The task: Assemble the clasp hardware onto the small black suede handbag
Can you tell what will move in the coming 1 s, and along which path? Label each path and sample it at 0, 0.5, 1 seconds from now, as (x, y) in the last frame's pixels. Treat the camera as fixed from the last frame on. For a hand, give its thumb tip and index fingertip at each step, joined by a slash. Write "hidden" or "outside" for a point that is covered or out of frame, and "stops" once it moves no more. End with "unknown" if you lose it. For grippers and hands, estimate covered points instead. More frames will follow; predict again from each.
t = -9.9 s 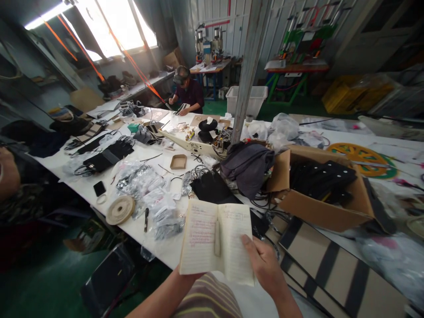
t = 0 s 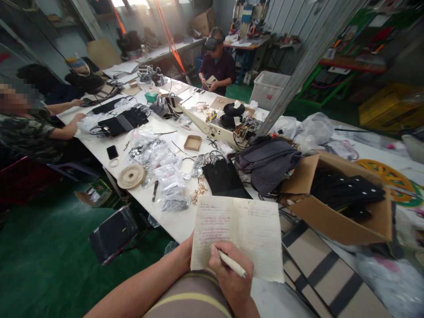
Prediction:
white pen: (231, 262) (244, 251) hidden
left hand: (216, 230)/(216, 235) (221, 230)/(222, 230) (229, 228)/(231, 231)
right hand: (216, 248)/(214, 250) (232, 239)/(234, 228) (233, 244)/(228, 234)

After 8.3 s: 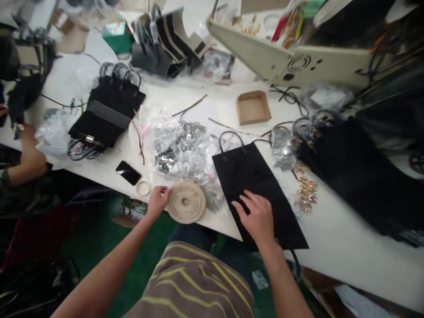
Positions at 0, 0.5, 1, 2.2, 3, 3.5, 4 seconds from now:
black suede handbag with handles: (258, 196) (249, 195) (247, 202) outside outside (188, 288) (180, 239)
beige tape roll: (186, 202) (183, 207) (184, 199) (193, 197) (199, 182) stops
left hand: (170, 191)/(168, 192) (172, 189)/(170, 197) (167, 195)/(167, 197) (162, 220)/(170, 208) outside/(138, 275) (174, 276)/(187, 266) (168, 242)/(178, 232)
right hand: (236, 205)/(240, 198) (246, 189)/(273, 172) (253, 184)/(257, 176) outside outside/(174, 316) unknown

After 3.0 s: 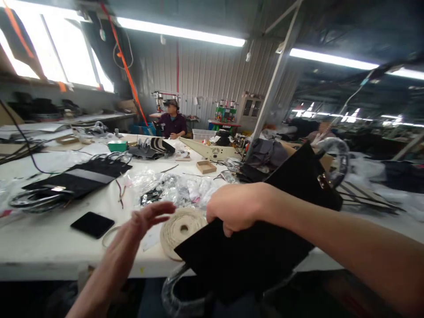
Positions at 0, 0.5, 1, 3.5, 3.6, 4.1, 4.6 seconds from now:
black suede handbag with handles: (258, 234) (220, 237) (188, 246) (194, 233) (195, 236) (193, 254) (195, 248)
left hand: (146, 215)/(170, 209) (202, 216)/(210, 220) (175, 248)/(181, 250) unknown

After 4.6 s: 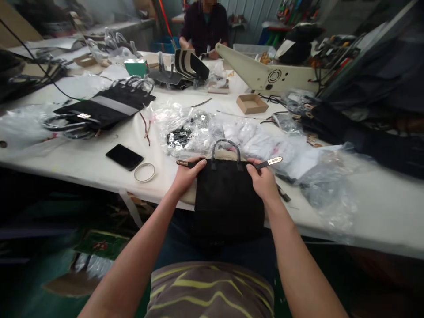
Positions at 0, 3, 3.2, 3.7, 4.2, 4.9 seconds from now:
black suede handbag with handles: (227, 201) (234, 180) (235, 182) (234, 184) stops
small gold clasp piece: hidden hidden hidden hidden (355, 144) (251, 180)
left hand: (207, 161)/(207, 158) (211, 165)/(203, 165) (211, 159)/(203, 167) (209, 160)/(201, 169) (199, 155)/(175, 137) (251, 182)/(257, 179)
right hand: (249, 164)/(248, 160) (356, 150)/(351, 153) (354, 158)/(349, 155) (368, 157)/(358, 154) (356, 148)/(357, 152) (257, 188)/(255, 176)

